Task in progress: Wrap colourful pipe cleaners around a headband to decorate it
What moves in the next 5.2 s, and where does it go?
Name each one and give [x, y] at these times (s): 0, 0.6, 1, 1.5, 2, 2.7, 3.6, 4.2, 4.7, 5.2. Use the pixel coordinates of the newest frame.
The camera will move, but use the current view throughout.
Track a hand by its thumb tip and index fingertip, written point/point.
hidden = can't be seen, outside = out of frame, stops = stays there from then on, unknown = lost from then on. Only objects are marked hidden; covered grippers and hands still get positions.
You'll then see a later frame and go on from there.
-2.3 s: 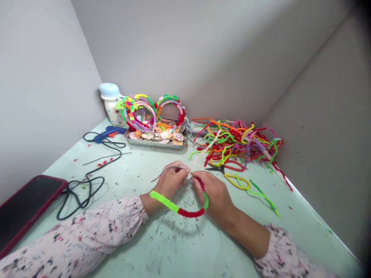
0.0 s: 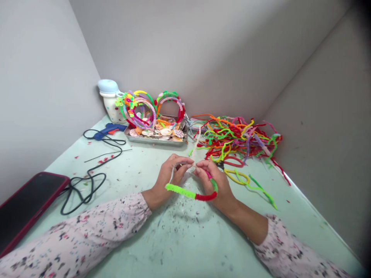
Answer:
headband with green and red wrapping: [197, 197] [196, 204] [195, 208] [195, 214] [192, 219] [193, 223] [193, 220] [227, 182] [263, 158] [240, 151]
pale pink pipe cleaner: [198, 141] [199, 142] [192, 142] [193, 144] [190, 171] [193, 170] [193, 169] [198, 153] [210, 148] [170, 180]
left hand: [189, 165]/[193, 163] [190, 165]/[194, 162] [190, 165]/[194, 161] [190, 166]/[196, 161] [190, 165]/[196, 162] [192, 166]/[195, 161] [192, 165]/[193, 166] [185, 159]/[188, 155] [196, 178]/[201, 179] [192, 164]/[194, 165]
right hand: [199, 169]/[196, 167] [200, 170]/[197, 166] [200, 170]/[196, 167] [201, 171]/[197, 167] [202, 173]/[197, 168] [203, 174]/[197, 169] [201, 174]/[197, 169] [209, 162]/[208, 160] [215, 157]/[214, 157] [202, 166]/[200, 167]

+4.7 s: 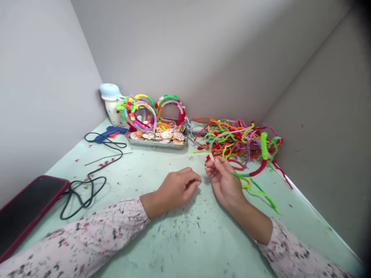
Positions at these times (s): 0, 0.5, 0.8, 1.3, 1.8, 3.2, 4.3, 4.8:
headband with green and red wrapping: [265, 161] [241, 154] [242, 156] [242, 160] [239, 163] [222, 170] [211, 181] [215, 177]
pale pink pipe cleaner: [211, 151] [171, 183] [172, 185] [182, 193] [199, 186] [206, 168] [192, 175] [202, 168]
left hand: [197, 182]/[202, 183] [193, 167]/[194, 168] [193, 168]/[196, 167] [193, 169]/[197, 170] [193, 169]/[195, 170] [191, 171]/[190, 177] stops
right hand: [216, 160]/[215, 160] [202, 169]/[201, 170] [202, 170]/[200, 171] [201, 171]/[200, 172] [200, 172]/[199, 174] [198, 174]/[196, 175] [196, 179]/[196, 178] [198, 175]/[196, 176]

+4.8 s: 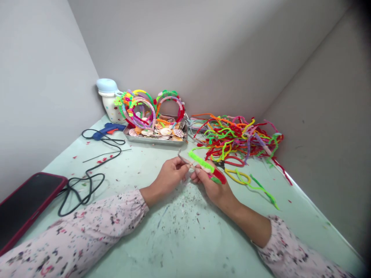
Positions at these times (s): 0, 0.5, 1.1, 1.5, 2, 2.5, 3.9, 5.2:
headband with green and red wrapping: [215, 172] [212, 178] [198, 193] [199, 191] [197, 193] [192, 200] [226, 160] [210, 189]
pale pink pipe cleaner: [202, 163] [206, 157] [207, 150] [206, 146] [205, 144] [188, 144] [192, 145] [187, 145]
left hand: [190, 168]/[192, 171] [189, 167]/[189, 172] [188, 166]/[185, 174] [190, 166]/[187, 173] [192, 163]/[187, 169] [188, 162]/[184, 172] [191, 166]/[191, 158] [190, 163]/[193, 162]

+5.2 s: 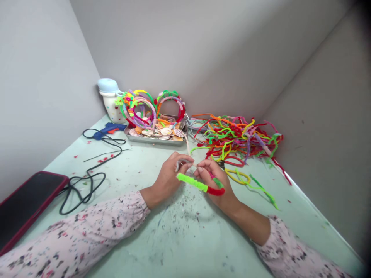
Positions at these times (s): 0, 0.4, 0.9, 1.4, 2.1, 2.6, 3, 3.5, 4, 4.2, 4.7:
headband with green and red wrapping: [209, 190] [199, 202] [194, 210] [191, 215] [195, 210] [258, 155] [242, 149] [235, 151] [217, 160] [212, 163] [205, 165]
pale pink pipe cleaner: [187, 146] [185, 147] [185, 148] [181, 147] [192, 167] [203, 151] [169, 163] stops
left hand: [190, 164]/[193, 163] [190, 163]/[193, 161] [191, 163]/[194, 160] [190, 162]/[194, 162] [190, 162]/[192, 160] [196, 171]/[200, 172] [197, 167]/[196, 170] [189, 163]/[187, 174] [187, 166]/[184, 174] stops

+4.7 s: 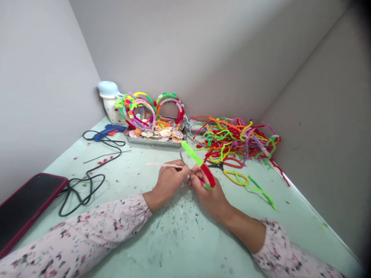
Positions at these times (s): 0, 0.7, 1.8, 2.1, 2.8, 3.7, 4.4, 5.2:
headband with green and red wrapping: [203, 167] [208, 166] [229, 154] [228, 155] [226, 159] [216, 168] [205, 175] [188, 193]
pale pink pipe cleaner: [168, 165] [168, 165] [183, 163] [186, 161] [193, 163] [193, 159] [192, 157] [198, 143]
left hand: [187, 169]/[185, 177] [188, 168]/[188, 175] [191, 166]/[193, 170] [191, 165]/[194, 169] [191, 166]/[194, 169] [190, 165]/[192, 171] [189, 166]/[189, 171] [190, 165]/[187, 171]
right hand: [193, 178]/[191, 174] [195, 174]/[194, 173] [199, 169]/[199, 170] [198, 169]/[199, 171] [198, 170]/[199, 172] [197, 172]/[196, 174] [196, 176]/[195, 175] [196, 176]/[193, 176]

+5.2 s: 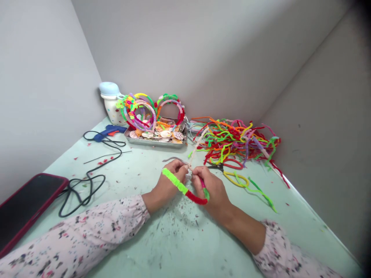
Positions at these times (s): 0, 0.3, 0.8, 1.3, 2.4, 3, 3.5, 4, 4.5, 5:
headband with green and red wrapping: [188, 194] [186, 195] [183, 198] [181, 200] [178, 204] [174, 211] [197, 189] [220, 173] [215, 183] [206, 195]
pale pink pipe cleaner: [198, 144] [196, 144] [197, 145] [198, 145] [196, 146] [195, 143] [194, 146] [190, 149] [189, 149] [188, 165]
left hand: [189, 166]/[186, 172] [190, 166]/[187, 172] [190, 165]/[188, 171] [189, 165]/[188, 171] [189, 166]/[188, 173] [186, 167]/[186, 175] [190, 168]/[189, 167] stops
right hand: [196, 177]/[193, 177] [197, 176]/[194, 176] [198, 176]/[194, 175] [197, 176]/[194, 175] [197, 177]/[193, 175] [196, 178]/[191, 178] [198, 174]/[196, 173] stops

